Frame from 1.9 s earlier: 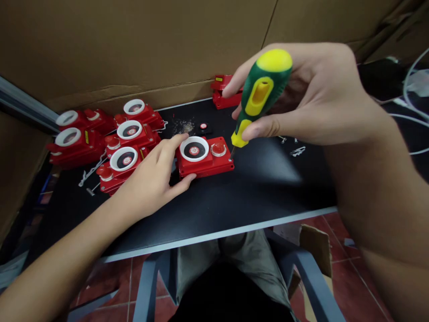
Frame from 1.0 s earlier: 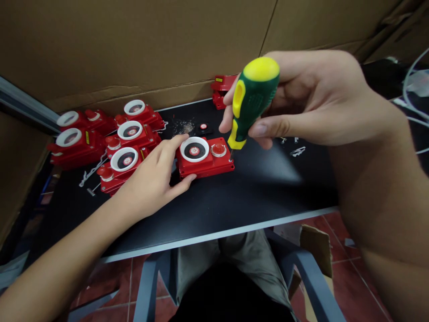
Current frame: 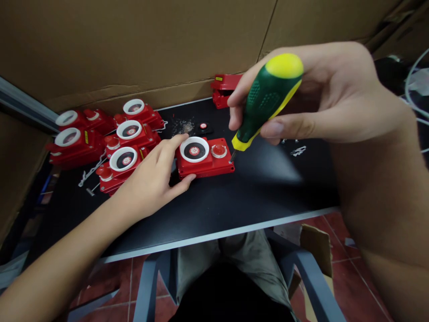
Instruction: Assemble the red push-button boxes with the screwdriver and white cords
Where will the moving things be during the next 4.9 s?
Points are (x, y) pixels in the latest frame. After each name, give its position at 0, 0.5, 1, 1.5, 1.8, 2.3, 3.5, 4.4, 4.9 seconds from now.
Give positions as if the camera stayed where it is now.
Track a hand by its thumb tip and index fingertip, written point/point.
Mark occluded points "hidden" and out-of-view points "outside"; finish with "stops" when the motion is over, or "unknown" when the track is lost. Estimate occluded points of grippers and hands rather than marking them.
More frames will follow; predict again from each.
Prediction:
green and yellow screwdriver: (263, 103) (256, 97) (263, 95) (263, 95) (264, 95) (265, 96) (256, 101) (262, 102) (253, 100)
right hand: (251, 144)/(234, 110) (240, 145)/(229, 92) (238, 145)/(229, 96) (238, 144)/(235, 97) (238, 144)/(231, 99) (235, 147)/(240, 104) (237, 142)/(239, 105) (240, 149)/(242, 112) (237, 151)/(239, 109)

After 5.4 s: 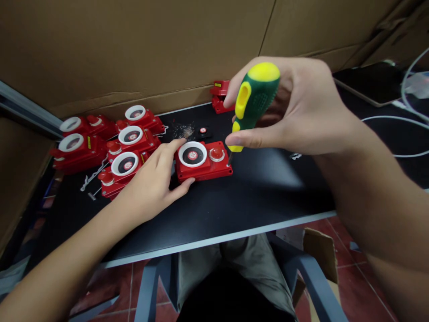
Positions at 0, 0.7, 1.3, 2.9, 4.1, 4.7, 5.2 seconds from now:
green and yellow screwdriver: (251, 107) (255, 108) (244, 102) (292, 108) (234, 130) (232, 134) (234, 142)
left hand: (190, 177)/(188, 141) (191, 177)/(186, 142) (192, 179)/(186, 144) (190, 179)/(185, 145) (191, 180)/(186, 151) (194, 181)/(188, 147) (179, 167)/(178, 135)
right hand: (221, 163)/(241, 116) (239, 157)/(240, 118) (230, 150)/(237, 113) (286, 125)/(292, 122) (221, 143)/(221, 143) (222, 145)/(222, 145) (222, 158)/(232, 157)

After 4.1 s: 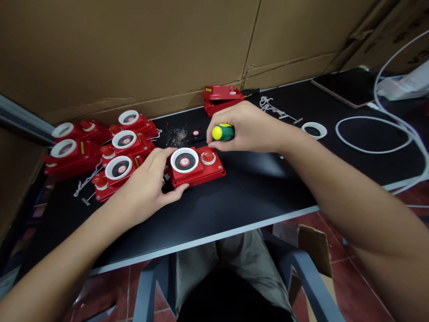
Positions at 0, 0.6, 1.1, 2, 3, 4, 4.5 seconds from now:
green and yellow screwdriver: (225, 132) (223, 136) (225, 144) (213, 153) (216, 159) (216, 152) (241, 110)
red push-button box with white ring: (197, 166) (198, 167) (194, 162) (188, 158) (190, 158) stops
left hand: (185, 182)/(180, 154) (188, 182)/(181, 149) (173, 170)/(171, 138) (202, 184)/(178, 128) (204, 184)/(183, 132) stops
right hand: (213, 145)/(213, 145) (214, 147)/(214, 147) (214, 160)/(223, 158) (207, 169)/(213, 165) (203, 174)/(213, 171) (199, 177)/(213, 168) (215, 95)/(223, 113)

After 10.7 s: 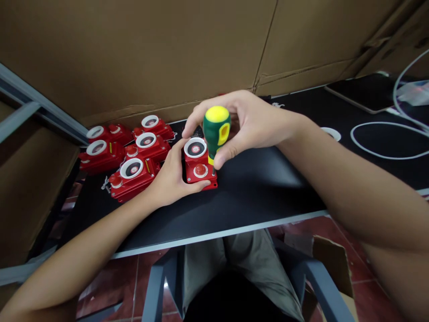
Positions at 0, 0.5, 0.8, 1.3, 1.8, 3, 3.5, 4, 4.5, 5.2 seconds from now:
green and yellow screwdriver: (216, 136) (208, 134) (206, 133) (212, 130) (210, 130) (219, 131) (218, 133) (217, 135) (215, 135) (208, 132)
right hand: (205, 168)/(187, 143) (212, 157)/(180, 137) (210, 155)/(181, 135) (196, 166)/(186, 139) (206, 158)/(187, 140) (200, 175)/(209, 140) (223, 112)/(198, 127) (210, 135)/(200, 119) (202, 157)/(199, 139) (212, 168)/(203, 135)

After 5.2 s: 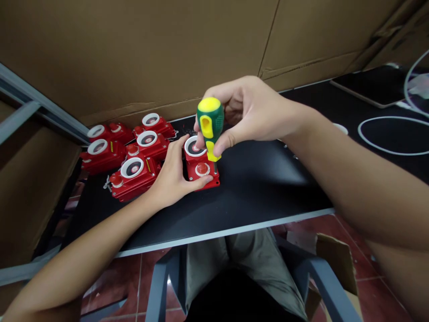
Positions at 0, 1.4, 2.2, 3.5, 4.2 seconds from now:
green and yellow screwdriver: (211, 129) (214, 124) (216, 121) (206, 128) (214, 131)
right hand: (215, 166)/(205, 131) (209, 155)/(203, 124) (223, 153)/(199, 145) (205, 164)/(191, 141) (210, 140)/(190, 119)

